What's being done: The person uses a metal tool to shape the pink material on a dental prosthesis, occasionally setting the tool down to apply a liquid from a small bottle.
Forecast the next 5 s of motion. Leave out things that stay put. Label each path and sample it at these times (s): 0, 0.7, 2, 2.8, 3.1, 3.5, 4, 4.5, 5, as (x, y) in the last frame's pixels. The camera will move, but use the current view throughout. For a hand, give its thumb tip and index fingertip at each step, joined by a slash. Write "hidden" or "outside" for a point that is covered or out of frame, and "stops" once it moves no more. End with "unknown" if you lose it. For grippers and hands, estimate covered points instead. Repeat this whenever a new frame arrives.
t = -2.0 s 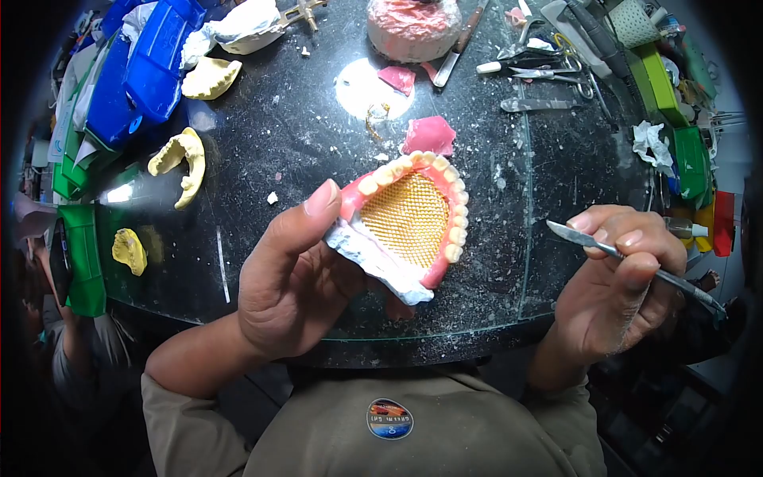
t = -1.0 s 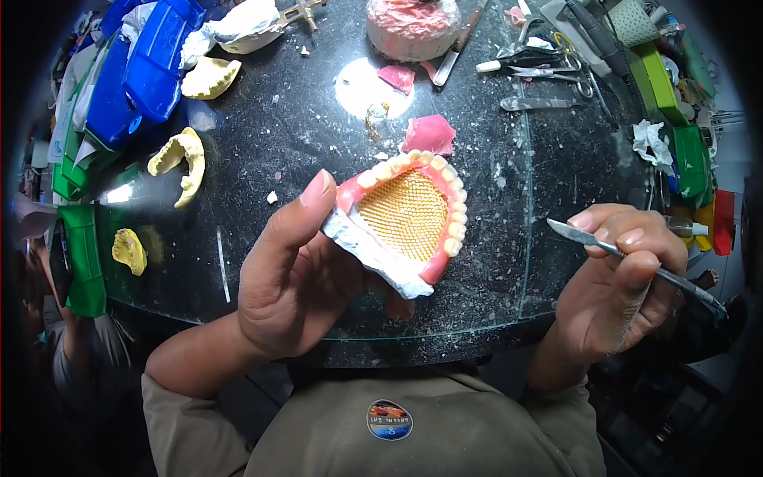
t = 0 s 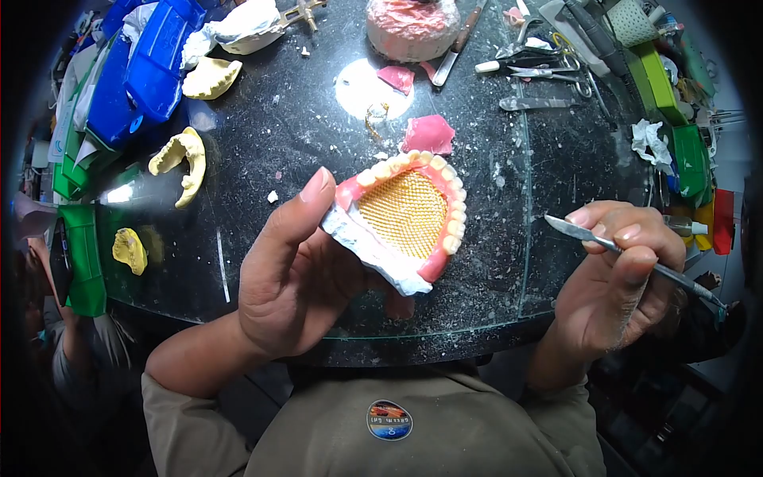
pink denture with gold mesh on plaster cast: (397, 219) (374, 218) (384, 227) (403, 243) (403, 242) (402, 242) (403, 239) (386, 233) (382, 234)
double-ended metal wax carver: (635, 258) (645, 290) (636, 306) (583, 230) (576, 226) (576, 228) (651, 252) (637, 306) (634, 304)
left hand: (301, 163)/(416, 182) (304, 171)/(400, 174) (337, 174)/(429, 196) (313, 176)/(430, 197) (313, 176)/(431, 197) (311, 177)/(427, 193) (311, 177)/(422, 194) (330, 181)/(422, 192) (318, 184)/(410, 184)
right hand: (641, 284)/(633, 228) (638, 276)/(636, 268) (627, 285)/(627, 279) (507, 220)/(506, 204) (495, 219)/(494, 200) (491, 218)/(491, 204) (653, 250)/(643, 224) (628, 287)/(628, 280) (625, 284)/(624, 278)

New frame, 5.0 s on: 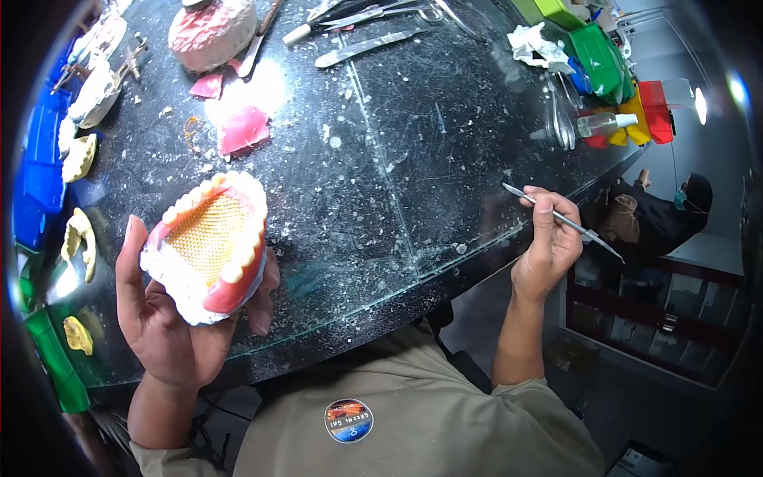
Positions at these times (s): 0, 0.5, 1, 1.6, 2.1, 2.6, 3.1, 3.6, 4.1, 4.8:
double-ended metal wax carver: (565, 219) (539, 193) (304, 165) (300, 168) (297, 195) (499, 164) (566, 227) (563, 224) stops
left hand: (134, 225)/(224, 186) (131, 228)/(228, 199) (133, 224)/(227, 193) (133, 224)/(227, 194) (132, 223)/(229, 193) (132, 220)/(231, 190) (126, 234)/(218, 191) (141, 213)/(239, 192) stops
right hand: (545, 201)/(542, 195) (519, 183)/(499, 169) (226, 204)/(242, 176) (223, 206)/(238, 177) (219, 221)/(229, 196) (468, 164)/(472, 124) (553, 213)/(550, 205) (548, 207)/(546, 201) stops

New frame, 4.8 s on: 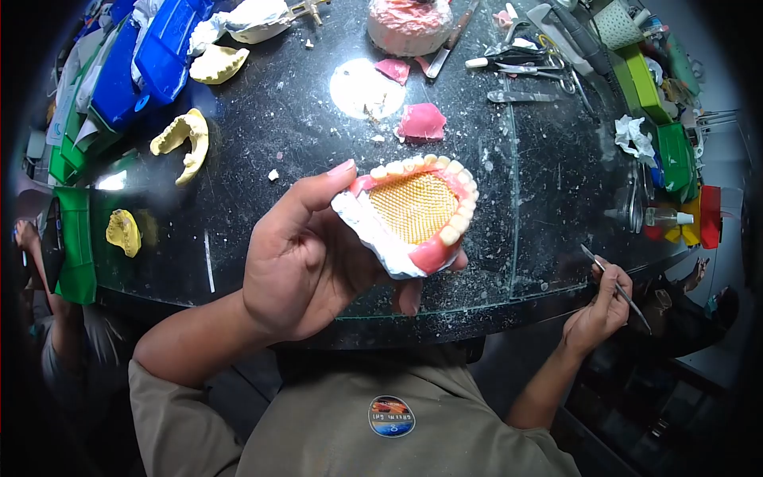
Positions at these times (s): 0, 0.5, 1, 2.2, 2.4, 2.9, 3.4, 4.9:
pink denture with gold mesh on plaster cast: (408, 213) (429, 191) (425, 185) (425, 197) (425, 199) (427, 195) (409, 200) (435, 206)
double-ended metal wax carver: (618, 286) (617, 243) (552, 222) (552, 221) (553, 220) (574, 218) (614, 295) (616, 275)
left hand: (340, 165)/(436, 176) (413, 237)/(417, 153) (420, 218)/(413, 154) (419, 241)/(402, 157) (420, 243)/(400, 159) (428, 237)/(407, 157) (430, 234)/(408, 160) (435, 249)/(422, 165)
right hand: (616, 272)/(610, 266) (641, 265)/(613, 219) (518, 226)/(518, 200) (501, 213)/(502, 204) (504, 212)/(505, 203) (552, 215)/(547, 195) (609, 279)/(612, 277) (625, 282)/(617, 258)

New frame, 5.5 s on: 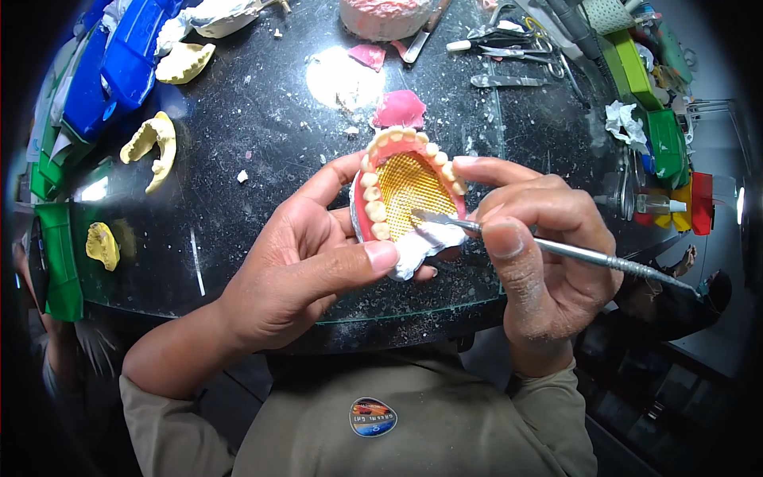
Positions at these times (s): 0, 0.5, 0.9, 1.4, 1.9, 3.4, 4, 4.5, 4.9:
pink denture with gold mesh on plaster cast: (409, 200) (406, 200) (403, 199) (404, 198) (412, 188) (467, 187) stops
double-ended metal wax carver: (560, 248) (553, 245) (553, 244) (556, 243) (611, 241) (562, 284) (539, 303) (487, 327) (473, 314)
crumpled white tissue: (625, 125) (625, 125) (625, 125) (625, 125) (625, 125) (635, 132) (607, 247) (639, 192) (656, 150)
left hand: (405, 252)/(396, 161) (407, 248)/(397, 157) (404, 248)/(397, 157) (405, 247)/(397, 154) (397, 229)/(396, 153) (600, 237)/(582, 269) (577, 264)/(567, 282) (546, 266)/(540, 287) (532, 250)/(527, 275)
right hand: (500, 231)/(497, 216) (488, 222)/(486, 213) (487, 222)/(485, 213) (491, 222)/(490, 210) (612, 233)/(607, 218) (637, 135)/(641, 119) (595, 252)/(596, 247) (642, 104)/(641, 82) (537, 90)/(531, 78)

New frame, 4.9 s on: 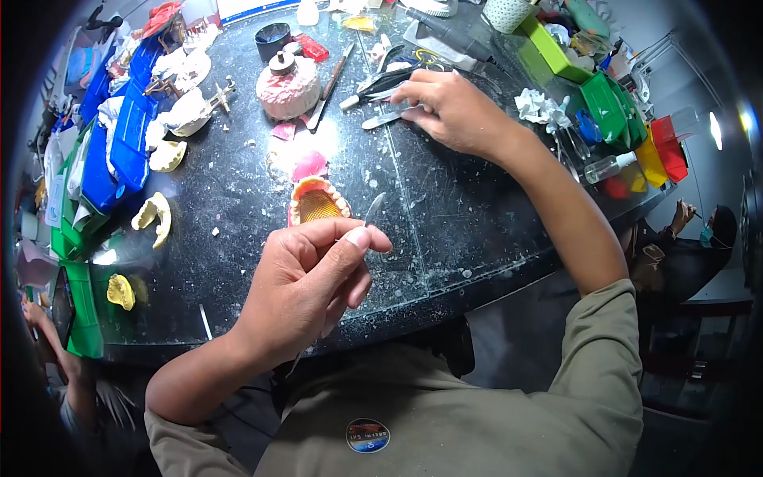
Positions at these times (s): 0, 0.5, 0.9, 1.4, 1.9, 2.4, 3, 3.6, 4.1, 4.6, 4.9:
pink denture with gold mesh on plaster cast: (318, 206) (318, 206) (318, 206) (318, 206) (318, 206) (318, 206) (318, 206) (318, 206) (318, 206) (318, 206) (303, 221)
double-ended metal wax carver: (335, 283) (331, 266) (362, 249) (374, 237) (366, 239) (369, 247) (360, 256) (384, 256) (433, 71) (454, 79) (465, 83)
flat steel scalpel: (397, 116) (450, 91) (466, 158) (465, 182) (462, 184) (487, 154) (470, 165) hidden hidden hidden (498, 121)
small white dropper bottle: hidden hidden outside outside outside outside outside outside outside (324, 5) (448, 32)
left hand: (365, 228)/(385, 252) (364, 219)/(386, 237) (408, 193)/(427, 212) (436, 202)/(449, 220) (424, 199)/(441, 220) (418, 198)/(442, 214) (419, 214)/(431, 221) (383, 187)/(405, 196) (303, 214)/(266, 120) (296, 262)/(288, 172) (302, 268)/(298, 186)
right hand: (410, 113)/(404, 105) (465, 71)/(450, 71) (502, 189)/(489, 152) (501, 210)/(492, 178) (509, 194)/(499, 166) (511, 183)/(506, 154) (505, 190)/(495, 165) (475, 145)/(465, 112) (431, 78)/(430, 60) (307, 14)/outside (458, 30)/(458, 11)

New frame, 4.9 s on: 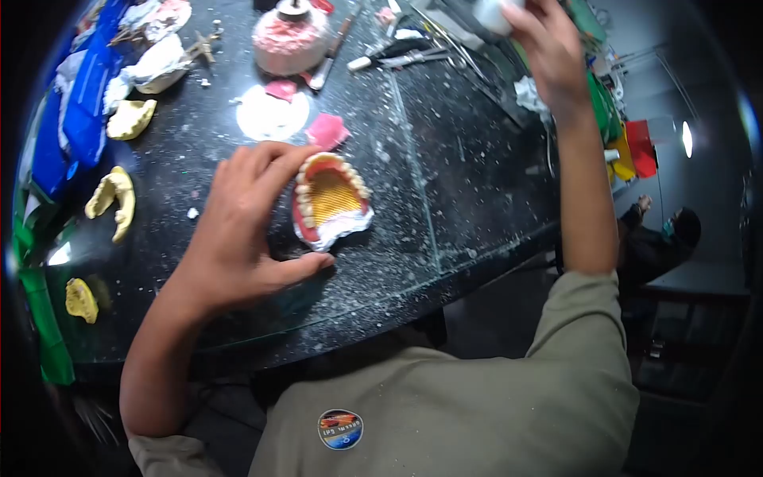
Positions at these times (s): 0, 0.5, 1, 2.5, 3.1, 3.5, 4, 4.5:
pink denture with gold mesh on plaster cast: (331, 200) (423, 208) (415, 197) (310, 177) (399, 189) (368, 192) (313, 197) (311, 187)
double-ended metal wax carver: (459, 54) (459, 54) (459, 54) (459, 54) (459, 54) (460, 49) (460, 43) (641, 151)
small white dropper bottle: (495, 14) (537, 203) (532, 195) outside outside outside hidden hidden
left hand: (312, 256)/(315, 155) (361, 269)/(320, 147) (350, 261)/(305, 140) (318, 271)/(297, 134) (348, 277)/(304, 149) (334, 277)/(301, 150) (320, 276)/(303, 149) (309, 274)/(311, 161)
right hand: (507, 15)/outside (544, 214)/(544, 195) (543, 208)/(540, 190) outside (526, 85)/(523, 80) (450, 32)/(433, 9) (460, 41)/(444, 15) (634, 134)/(634, 95)

